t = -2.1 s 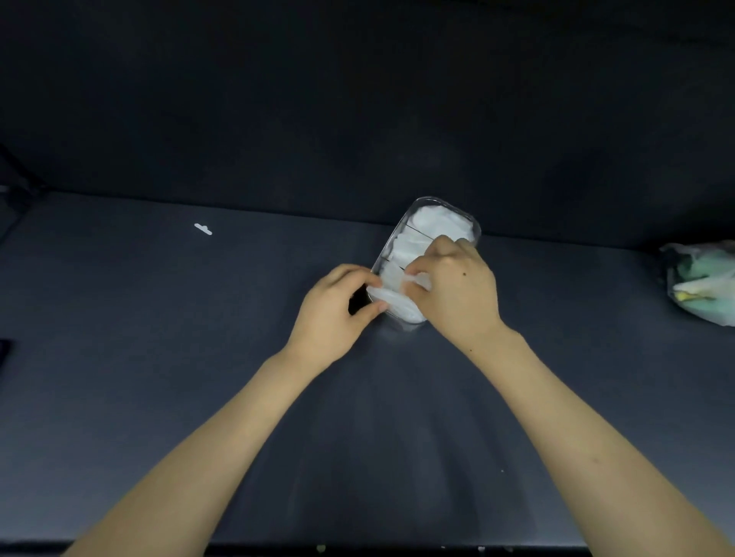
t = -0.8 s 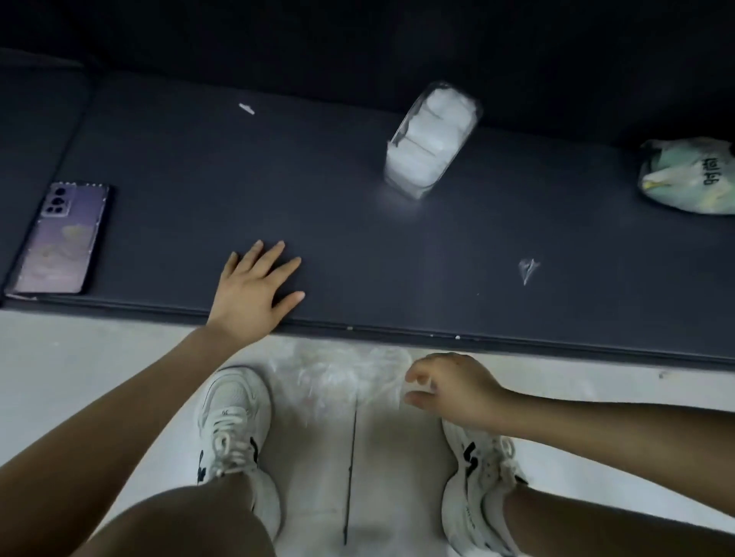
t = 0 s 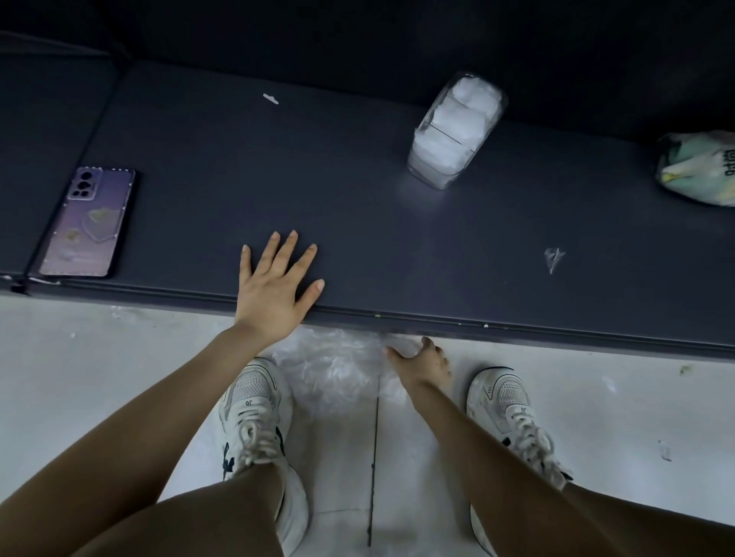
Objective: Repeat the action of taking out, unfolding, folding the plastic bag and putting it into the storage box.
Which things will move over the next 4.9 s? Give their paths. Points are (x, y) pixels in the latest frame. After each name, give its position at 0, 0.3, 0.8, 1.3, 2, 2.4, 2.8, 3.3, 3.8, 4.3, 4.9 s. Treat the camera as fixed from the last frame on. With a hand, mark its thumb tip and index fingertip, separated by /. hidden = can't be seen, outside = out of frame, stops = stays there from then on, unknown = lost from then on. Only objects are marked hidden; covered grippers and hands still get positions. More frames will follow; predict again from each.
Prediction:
clear plastic bag: (335, 368) (328, 369) (390, 336) (407, 248) (373, 202) (347, 198) (335, 178) (326, 186) (353, 201) (350, 185) (330, 194)
left hand: (320, 279)/(310, 245) (315, 276)/(308, 248) (410, 322)/(417, 266) (392, 134)/(399, 173) (357, 140)/(334, 131) (368, 131)/(361, 130) (324, 101)/(333, 116) (296, 113)/(315, 120) (269, 91)/(285, 113) (319, 140)/(303, 110) (294, 128)/(285, 109)
right hand: (390, 345)/(422, 338) (384, 361)/(389, 377) (436, 275)/(441, 289) (478, 170)/(471, 137) (398, 129)/(406, 145) (396, 110)/(379, 124) (357, 161)/(357, 134) (359, 167)/(370, 163) (402, 138)/(396, 136) (417, 132)/(408, 110) (378, 185)/(383, 187)

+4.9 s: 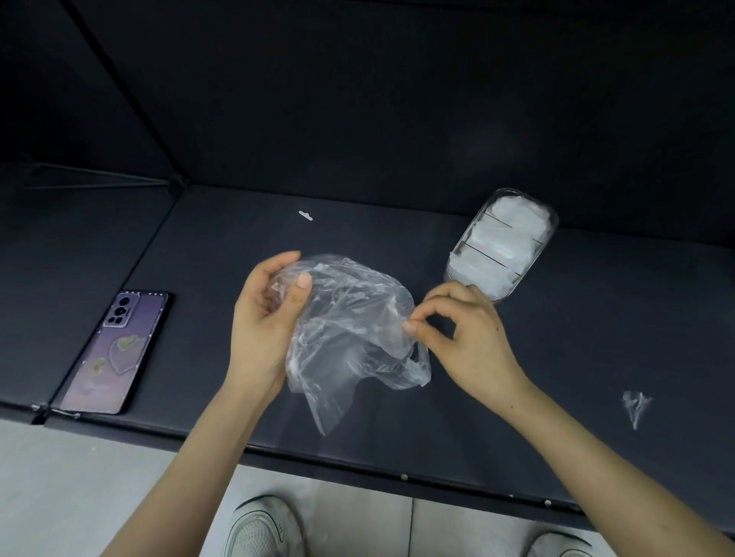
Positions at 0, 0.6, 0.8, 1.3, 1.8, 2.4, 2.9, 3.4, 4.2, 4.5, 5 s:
clear plastic bag: (350, 333) (341, 359) (354, 360) (336, 347) (307, 339) (335, 355) (328, 341) (352, 345) (388, 356) (384, 355) (402, 354)
left hand: (309, 279)/(302, 256) (393, 282)/(384, 276) (379, 276)/(374, 286) (295, 254)/(314, 265) (204, 254)/(203, 272) (256, 260)/(256, 269) (244, 337)/(253, 359) (268, 353)/(252, 370) (321, 370)/(313, 341) (295, 359)/(292, 345) (300, 367)/(298, 361)
right hand: (404, 324)/(410, 327) (391, 265)/(384, 277) (394, 254)/(383, 242) (383, 326)/(389, 285) (430, 338)/(451, 351) (455, 273)/(478, 268) (379, 407)/(385, 402) (428, 380)/(468, 388) (466, 379)/(471, 392) (484, 396)/(488, 388) (485, 422)/(487, 410)

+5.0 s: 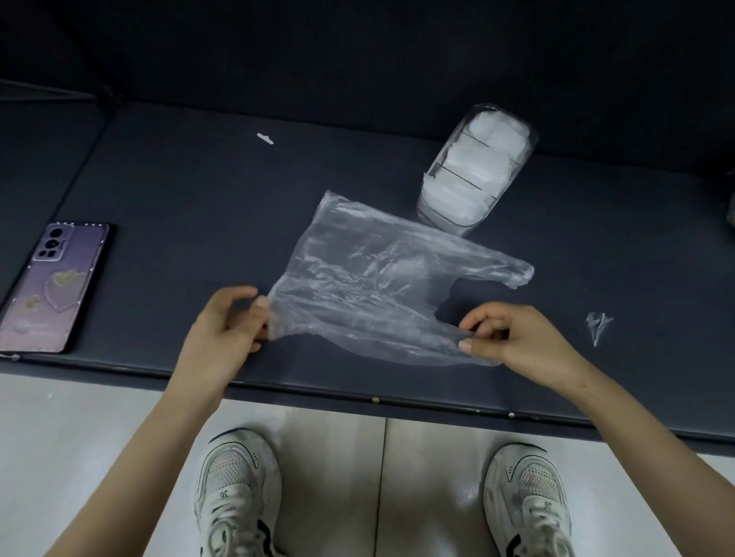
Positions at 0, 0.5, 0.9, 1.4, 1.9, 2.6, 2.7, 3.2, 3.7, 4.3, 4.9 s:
clear plastic bag: (373, 281) (367, 314) (346, 279) (340, 268) (365, 279) (378, 281) (379, 279) (363, 283) (376, 286) (386, 312) (375, 310)
left hand: (264, 298)/(262, 291) (294, 361)/(290, 317) (257, 302)/(270, 323) (243, 298)/(230, 317) (261, 286)/(271, 277) (286, 311)/(292, 298) (293, 314)/(294, 294) (279, 326)/(279, 310) (298, 341)/(294, 315) (370, 353)/(360, 305) (366, 328)/(337, 282)
right hand: (456, 345)/(458, 333) (384, 282)/(394, 243) (375, 253)/(383, 222) (430, 306)/(430, 309) (450, 340)/(445, 287) (372, 359)/(390, 317) (347, 363)/(364, 335) (391, 342)/(404, 323) (426, 332)/(440, 332) (479, 383)/(447, 332) (407, 348)/(416, 307)

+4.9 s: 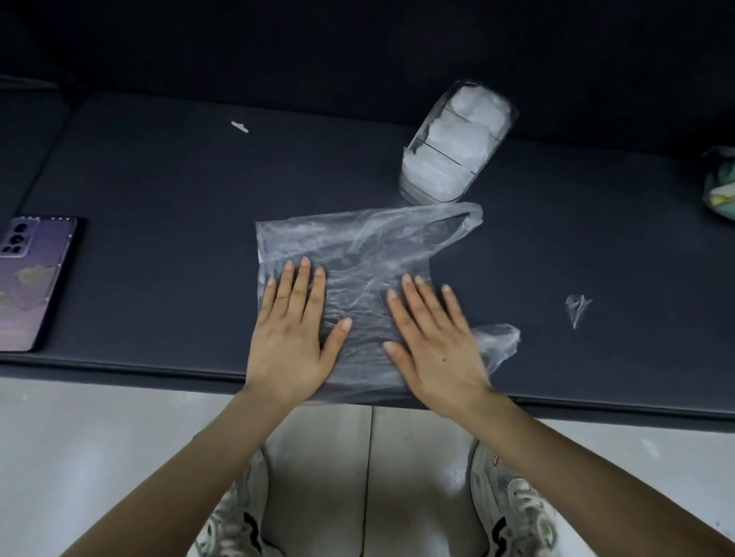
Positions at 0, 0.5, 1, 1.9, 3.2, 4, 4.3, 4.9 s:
clear plastic bag: (356, 299) (342, 308) (354, 302) (360, 291) (371, 288) (381, 282) (381, 281) (381, 292)
left hand: (347, 316)/(317, 271) (327, 256)/(308, 212) (285, 291)/(305, 293) (273, 267)/(274, 278) (339, 284)/(321, 237) (339, 284)/(319, 231) (325, 296)/(323, 291) (288, 267)/(279, 284)
right hand: (388, 336)/(397, 295) (346, 260)/(358, 220) (355, 398)/(355, 372) (365, 254)/(375, 260) (394, 285)/(401, 252) (376, 344)/(380, 310) (384, 307)/(386, 315) (401, 273)/(398, 284)

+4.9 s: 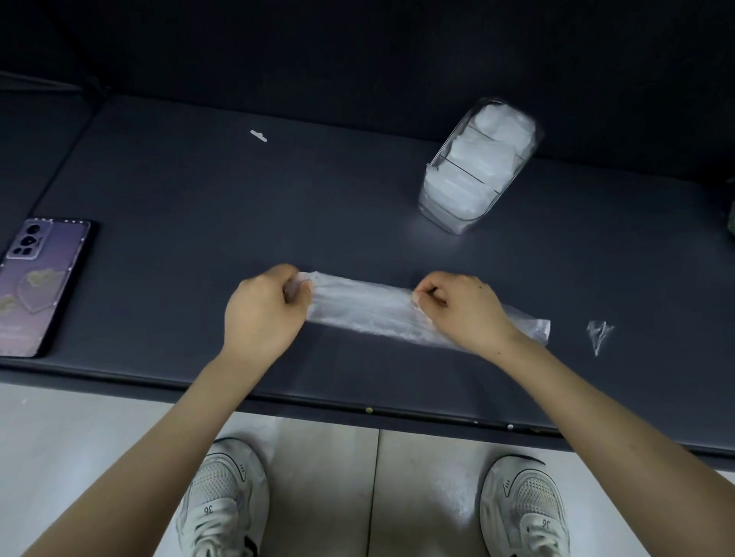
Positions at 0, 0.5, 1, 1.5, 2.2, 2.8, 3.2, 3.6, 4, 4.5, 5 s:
clear plastic bag: (396, 310) (400, 314) (397, 313) (405, 317) (398, 311) (367, 283) (368, 293) (386, 322) (388, 319) (393, 322) (397, 310)
left hand: (302, 280)/(293, 298) (359, 315)/(347, 278) (360, 317)/(349, 273) (361, 318)/(351, 273) (389, 316)/(394, 306) (373, 302)/(373, 283) (349, 240)/(334, 213) (385, 307)/(383, 281) (379, 300)/(361, 282) (369, 312)/(372, 278) (380, 316)/(356, 272)
right hand: (417, 290)/(414, 301) (415, 290)/(412, 296) (418, 331)/(422, 297) (427, 310)/(444, 288) (417, 302)/(407, 307) (387, 305)/(395, 318) (390, 313)/(410, 328) (410, 323)/(425, 332) (401, 335)/(403, 298) (432, 345)/(437, 305) (426, 306)/(431, 316)

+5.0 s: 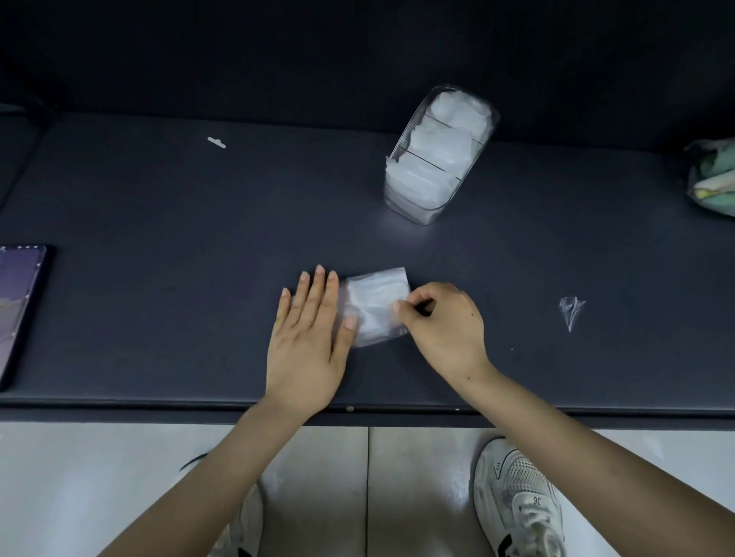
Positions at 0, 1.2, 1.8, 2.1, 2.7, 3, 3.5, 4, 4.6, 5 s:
clear plastic bag: (370, 306) (366, 308) (423, 239) (487, 143) (429, 165) (417, 185) (411, 197) (413, 195) (415, 207) (417, 208)
clear plastic storage box: (440, 154) (440, 154) (440, 154) (440, 154) (439, 162) (440, 167) (441, 165) (443, 165) (448, 174) (450, 172)
left hand: (352, 313)/(326, 271) (356, 255)/(359, 272) (390, 234)/(384, 205) (418, 182)/(407, 154) (414, 211)/(401, 203) (413, 223)/(407, 210) (405, 215)/(400, 186) (399, 221)/(396, 178) (419, 220)/(402, 185) (413, 216)/(405, 188)
right hand: (399, 299)/(404, 308) (404, 291)/(374, 287) (426, 233)/(426, 232) (491, 129)/(500, 129) (443, 166)/(438, 162) (428, 169)/(422, 170) (437, 210)/(430, 207) (414, 196)/(413, 195) (410, 193)/(404, 220) (420, 205)/(423, 233)

